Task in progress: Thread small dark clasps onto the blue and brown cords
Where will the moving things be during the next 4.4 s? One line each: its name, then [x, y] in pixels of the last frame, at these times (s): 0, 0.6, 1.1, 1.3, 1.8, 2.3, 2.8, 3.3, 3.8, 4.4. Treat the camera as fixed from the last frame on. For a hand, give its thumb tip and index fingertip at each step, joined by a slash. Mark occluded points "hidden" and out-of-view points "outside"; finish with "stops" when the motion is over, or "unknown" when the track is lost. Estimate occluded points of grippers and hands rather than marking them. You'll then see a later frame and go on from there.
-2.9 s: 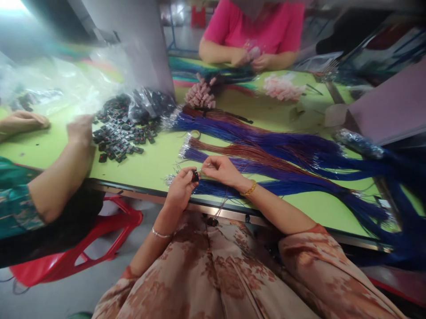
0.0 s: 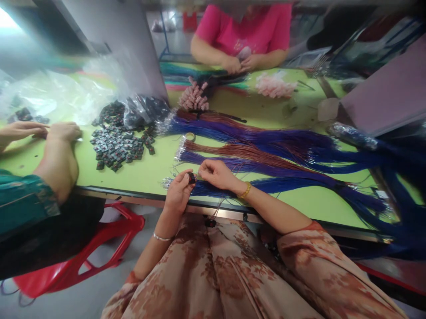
small black clasp: [191, 178] [193, 179] [195, 180] [196, 181] [211, 201] [230, 229] stops
small black clasp: hidden hidden hidden hidden hidden hidden [138, 158] [184, 171] [191, 176] [191, 178]
left hand: [190, 174]/[190, 171] [190, 175]/[191, 171] [195, 177]/[193, 173] [195, 177]/[195, 174] [253, 244]/[257, 237] [179, 197]/[182, 195] [142, 160]/[140, 158] [188, 173]/[185, 166] [192, 176]/[192, 169] [194, 179]/[190, 174]
right hand: [199, 173]/[202, 175] [201, 177]/[204, 180] [200, 179]/[201, 182] [201, 177]/[205, 181] [194, 182]/[194, 183] [197, 194]/[198, 196] [197, 172]/[200, 173] [199, 177]/[202, 180] [201, 179]/[203, 183] [198, 181]/[199, 184]

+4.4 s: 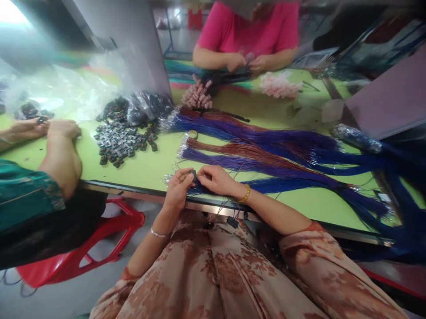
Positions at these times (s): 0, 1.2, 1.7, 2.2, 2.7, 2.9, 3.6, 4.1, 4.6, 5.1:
thin brown cord: hidden hidden hidden hidden hidden hidden [223, 151] [225, 172] [229, 184] [229, 191]
right hand: [200, 178]/[201, 181] [190, 148]/[190, 150] [203, 173]/[205, 173] [205, 176]/[206, 176] [203, 176]/[203, 178] [203, 176]/[204, 178] [209, 142]/[209, 144] [189, 151]/[191, 147] [204, 165]/[203, 164] [207, 172]/[208, 173]

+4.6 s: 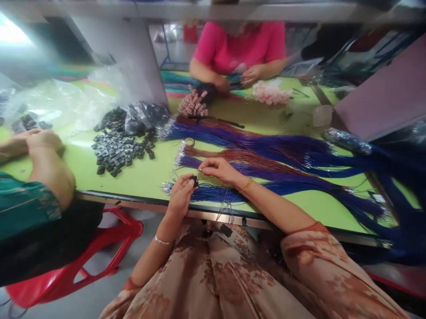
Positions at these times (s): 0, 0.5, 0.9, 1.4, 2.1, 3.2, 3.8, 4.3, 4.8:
small black clasp: [194, 181] [194, 181] [195, 181] [198, 183] [228, 221] hidden hidden hidden hidden
thin brown cord: [226, 191] [227, 198] [227, 200] [226, 205] [227, 210] hidden hidden hidden hidden
left hand: [194, 181]/[191, 176] [194, 180]/[191, 176] [194, 180]/[192, 176] [198, 182]/[193, 178] [209, 186]/[210, 170] [213, 187]/[210, 173] [196, 191]/[186, 183] [149, 158]/[148, 155] unknown
right hand: [201, 172]/[201, 171] [204, 179]/[206, 180] [203, 179]/[205, 181] [203, 180]/[204, 183] [230, 219]/[222, 214] [347, 166]/[377, 162] [201, 178]/[198, 177] [187, 185]/[189, 186] [189, 183]/[190, 186]

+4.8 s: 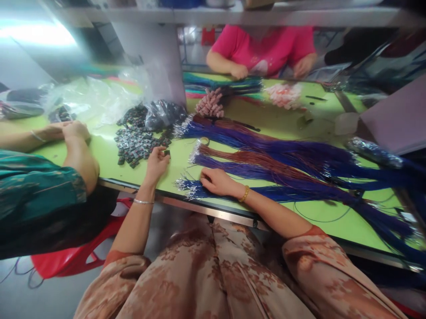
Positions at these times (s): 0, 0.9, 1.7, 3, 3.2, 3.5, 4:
small black clasp: hidden [190, 178] [192, 178] [196, 181] stops
right hand: [203, 180]/[203, 182] [199, 182]/[198, 184] [198, 182]/[201, 185] [241, 161]/[241, 163] [236, 161]/[236, 163] [219, 162]/[221, 162] [221, 159]/[221, 161]

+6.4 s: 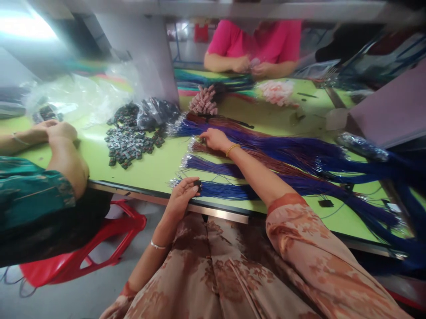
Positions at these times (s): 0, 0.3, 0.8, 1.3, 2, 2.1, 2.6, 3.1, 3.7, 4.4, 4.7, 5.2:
black elastic ring: [201, 139] [199, 139] [207, 149] [207, 153] stops
left hand: [199, 187]/[198, 180] [198, 188]/[197, 180] [199, 187]/[199, 180] [201, 189]/[201, 181] [196, 189]/[196, 181] [196, 189]/[196, 181] [194, 184]/[193, 176] [194, 182]/[193, 173] [198, 183]/[195, 175] [200, 179]/[198, 172] stops
right hand: [207, 139]/[201, 138] [205, 144]/[202, 142] [210, 152]/[210, 153] [211, 158]/[208, 156] [208, 162]/[208, 163] [205, 162]/[204, 163] [197, 174]/[198, 176] [203, 181]/[208, 187] [202, 182]/[203, 187] [213, 145]/[214, 146] [217, 143]/[217, 143] [213, 137]/[214, 139]

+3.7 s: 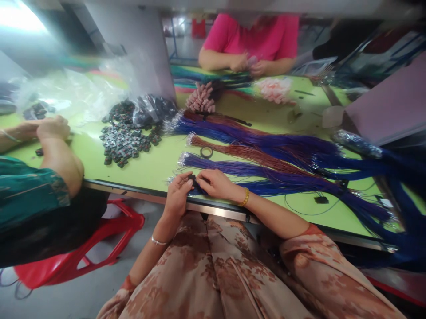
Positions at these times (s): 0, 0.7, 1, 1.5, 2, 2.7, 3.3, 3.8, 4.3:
small black clasp: [193, 179] [195, 175] [195, 176] [195, 176] [194, 172] [196, 173] [198, 174] [204, 169] hidden
thin brown cord: hidden hidden [215, 143] [213, 135] [201, 157] [206, 172] [205, 174] [213, 173] hidden
left hand: [195, 181]/[192, 173] [197, 177]/[195, 170] [196, 176]/[194, 170] [196, 177]/[194, 171] [194, 173]/[192, 166] [196, 174]/[195, 167] [200, 176]/[197, 168] [204, 174]/[198, 162] [205, 177]/[196, 164]
right hand: [199, 181]/[201, 185] [211, 143]/[211, 144] [214, 141]/[214, 141] [210, 135]/[211, 137] [198, 157]/[199, 160] [206, 173]/[207, 175] [205, 174]/[206, 177] [211, 175]/[210, 167] [333, 158]/[346, 165]

